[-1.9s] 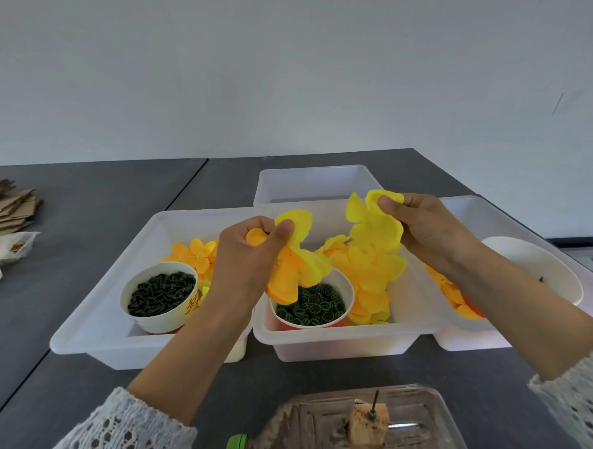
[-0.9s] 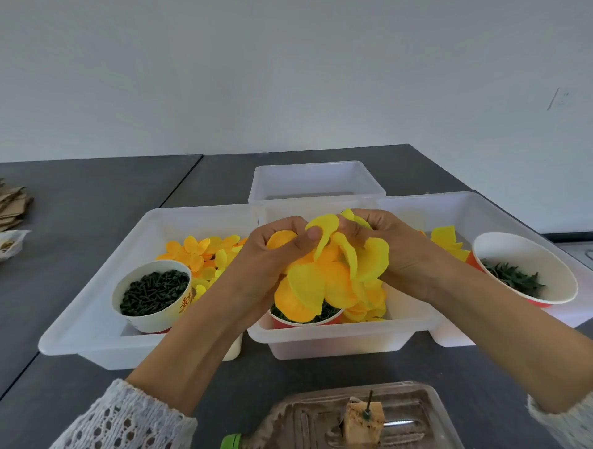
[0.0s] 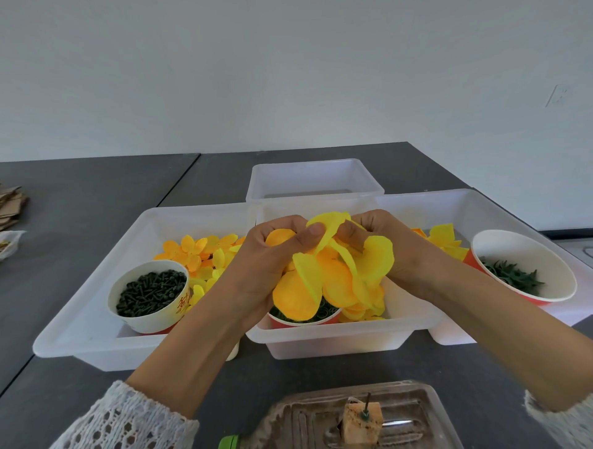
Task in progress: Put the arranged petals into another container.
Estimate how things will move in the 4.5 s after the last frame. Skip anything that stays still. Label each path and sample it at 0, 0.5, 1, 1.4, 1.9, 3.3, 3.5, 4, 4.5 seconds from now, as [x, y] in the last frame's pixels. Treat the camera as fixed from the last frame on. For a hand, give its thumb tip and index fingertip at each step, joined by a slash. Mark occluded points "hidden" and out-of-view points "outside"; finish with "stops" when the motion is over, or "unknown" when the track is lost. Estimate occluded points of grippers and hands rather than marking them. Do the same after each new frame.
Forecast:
stack of rounded orange-yellow petals: [311, 272] [305, 277] [305, 271] [261, 232] [264, 226] [293, 227] [296, 222] [304, 211] [312, 221]
rounded lemon-yellow petal piece: [369, 257] [363, 277] [365, 268] [386, 236] [371, 254] hidden hidden hidden hidden
left hand: [322, 227]/[318, 243] [321, 235]/[316, 251] [320, 230]/[313, 247] [247, 203]/[263, 205] [259, 198]/[267, 204] [281, 223]/[284, 202] [289, 216]/[301, 212] [290, 208]/[300, 206] [300, 222]/[308, 217]
right hand: [330, 220]/[329, 249] [329, 235]/[321, 260] [333, 227]/[325, 251] [393, 194]/[383, 219] [333, 178]/[357, 159] [319, 211]/[324, 182] [298, 250]/[301, 202] [316, 239]/[315, 242] [315, 212]/[310, 233]

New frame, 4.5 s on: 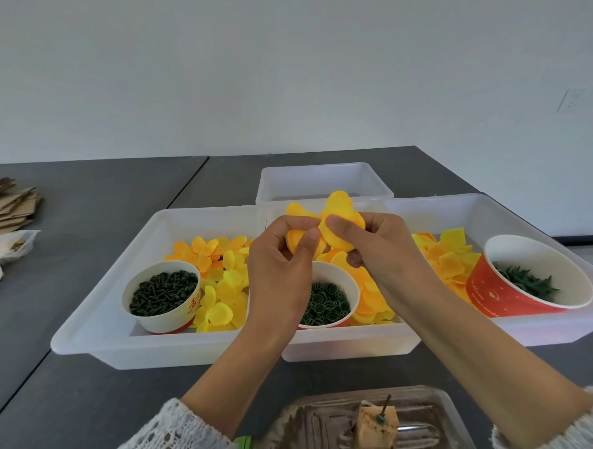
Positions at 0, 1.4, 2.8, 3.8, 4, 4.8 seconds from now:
stack of rounded orange-yellow petals: [326, 224] [397, 242] [401, 248] [406, 254] [434, 242] [381, 230]
left hand: [314, 225]/[322, 220] [407, 259]/[419, 229] [403, 259]/[413, 229] [401, 230]/[404, 236] [349, 196]/[351, 204] [395, 236]/[401, 205]
right hand: [329, 215]/[324, 236] [404, 237]/[393, 258] [408, 242]/[399, 268] [421, 221]/[393, 259] [470, 214]/[435, 244] [392, 230]/[381, 242]

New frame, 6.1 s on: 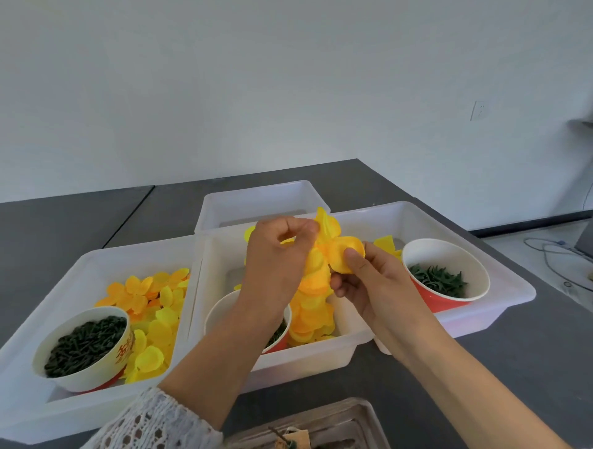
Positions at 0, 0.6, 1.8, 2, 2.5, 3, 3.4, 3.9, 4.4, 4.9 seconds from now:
stack of rounded orange-yellow petals: [332, 255] [339, 259] [314, 288] [318, 287] [394, 245] [341, 259] [386, 197] [258, 268] stops
red paper cup of green sepals: [443, 276] [443, 276] [443, 276] [443, 276] [443, 276] [443, 276] [443, 276] [443, 276] [443, 276] [468, 265]
left hand: [313, 221]/[320, 226] [336, 228]/[325, 243] [323, 257]/[292, 280] [340, 272]/[293, 283] [284, 241]/[267, 265] [341, 246]/[338, 244] [301, 259]/[296, 255] [196, 246]/[195, 240] [237, 246]/[247, 251] [336, 307]/[319, 281]
right hand: [345, 248]/[332, 261] [330, 235]/[341, 258] [299, 241]/[291, 276] [312, 249]/[301, 271] [410, 237]/[392, 243] [350, 236]/[331, 254] [400, 204]/[387, 191] [250, 239]/[250, 232] [436, 221]/[423, 224] [433, 291]/[424, 289]

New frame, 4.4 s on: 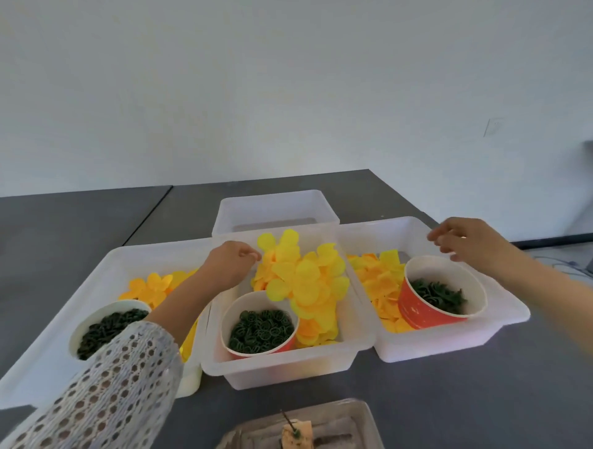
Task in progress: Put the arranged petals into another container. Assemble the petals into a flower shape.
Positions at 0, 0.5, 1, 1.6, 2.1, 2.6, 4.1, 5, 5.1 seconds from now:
red paper cup of green sepals: [440, 293] [446, 289] [461, 237] [482, 275] [455, 299] [459, 303] [456, 325] stops
squarish orange-yellow four-petal piece: hidden hidden hidden hidden hidden hidden [392, 263] [313, 337] [311, 343]
left hand: [253, 253]/[262, 258] [342, 315]/[327, 289] [358, 244]/[356, 258] [425, 327]/[450, 331] [397, 314]/[403, 298] [409, 318]/[401, 313] [336, 235]/[348, 248] [290, 310]/[300, 306] [289, 317]/[300, 312]
right hand: [440, 241]/[427, 243] [433, 306]/[425, 303] [464, 246]/[464, 258] [488, 276]/[475, 283] [461, 299]/[464, 313] [432, 279]/[455, 295] [394, 240]/[389, 246] [348, 342]/[343, 358] [352, 345]/[341, 367]

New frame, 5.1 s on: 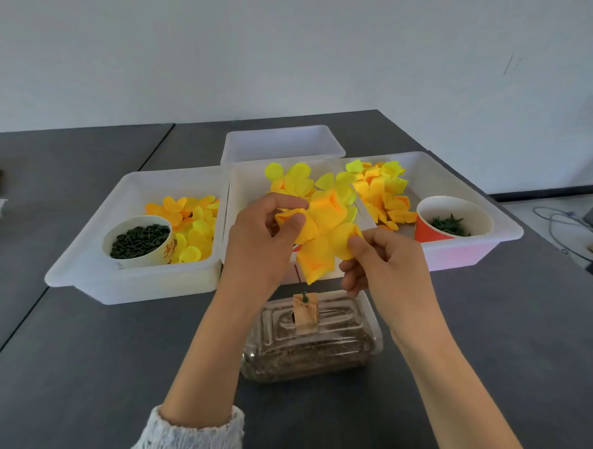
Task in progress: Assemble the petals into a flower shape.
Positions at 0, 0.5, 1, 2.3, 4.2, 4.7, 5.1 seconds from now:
squarish orange-yellow four-petal piece: [319, 233] [325, 248] [321, 230] [233, 181] [277, 257] [276, 285] [287, 316]
left hand: [300, 212]/[310, 205] [307, 221]/[316, 215] [293, 198]/[309, 193] [267, 167]/[261, 179] [306, 293]/[287, 224] [305, 284]/[289, 242] [257, 259]/[285, 279]
right hand: [354, 236]/[344, 252] [366, 258]/[346, 269] [371, 226]/[363, 267] [281, 182]/[296, 240] unknown

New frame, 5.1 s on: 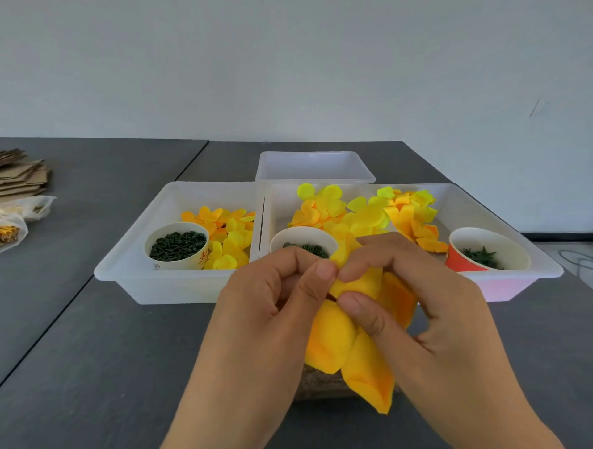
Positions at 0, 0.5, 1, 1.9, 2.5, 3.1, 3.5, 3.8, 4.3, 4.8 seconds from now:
squarish orange-yellow four-petal piece: [361, 319] [350, 320] [377, 323] [362, 314] [350, 305] [325, 284] [337, 292] [324, 305] [323, 316] [327, 309]
left hand: [340, 262]/[353, 286] [336, 243]/[342, 280] [355, 245]/[345, 298] [343, 255]/[355, 264] [334, 245]/[342, 272] [289, 231]/[313, 254] [345, 238]/[338, 216] [369, 285]/[338, 247] [364, 293]/[334, 255] [355, 279]/[335, 250]

